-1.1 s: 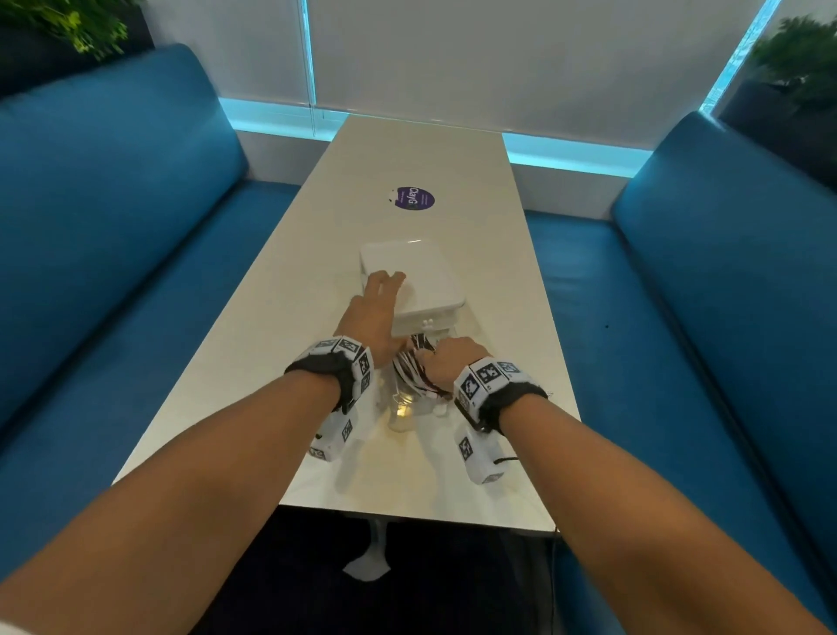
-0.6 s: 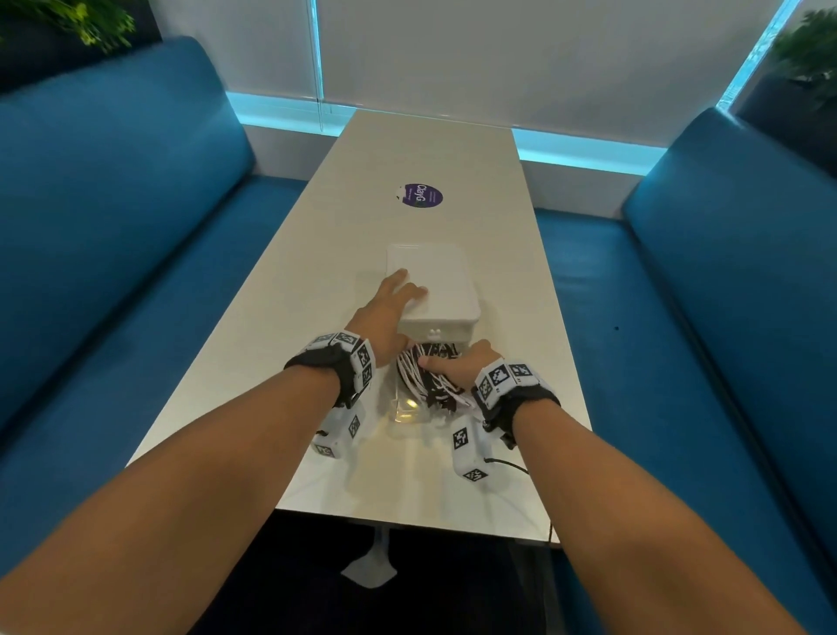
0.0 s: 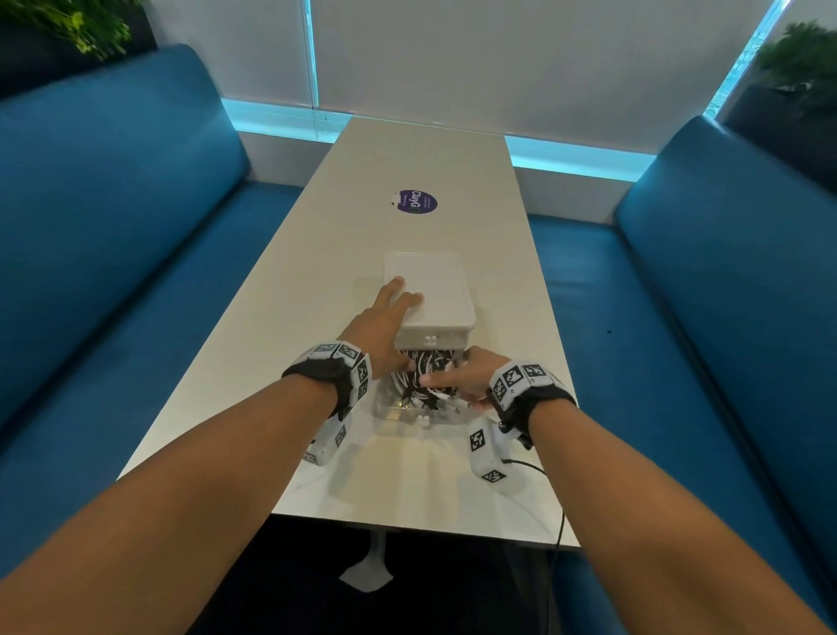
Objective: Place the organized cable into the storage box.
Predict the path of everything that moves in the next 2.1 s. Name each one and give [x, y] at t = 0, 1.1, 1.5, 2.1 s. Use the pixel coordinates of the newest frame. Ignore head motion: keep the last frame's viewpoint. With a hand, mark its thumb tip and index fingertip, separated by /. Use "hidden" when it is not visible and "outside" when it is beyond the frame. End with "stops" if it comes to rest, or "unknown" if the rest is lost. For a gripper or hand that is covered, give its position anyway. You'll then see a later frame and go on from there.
clear plastic drawer: [422, 397] [421, 382] [426, 380] [426, 371]
right hand: [421, 381]/[447, 380] [429, 371]/[445, 377] [440, 355]/[464, 368] [430, 360]/[461, 352]

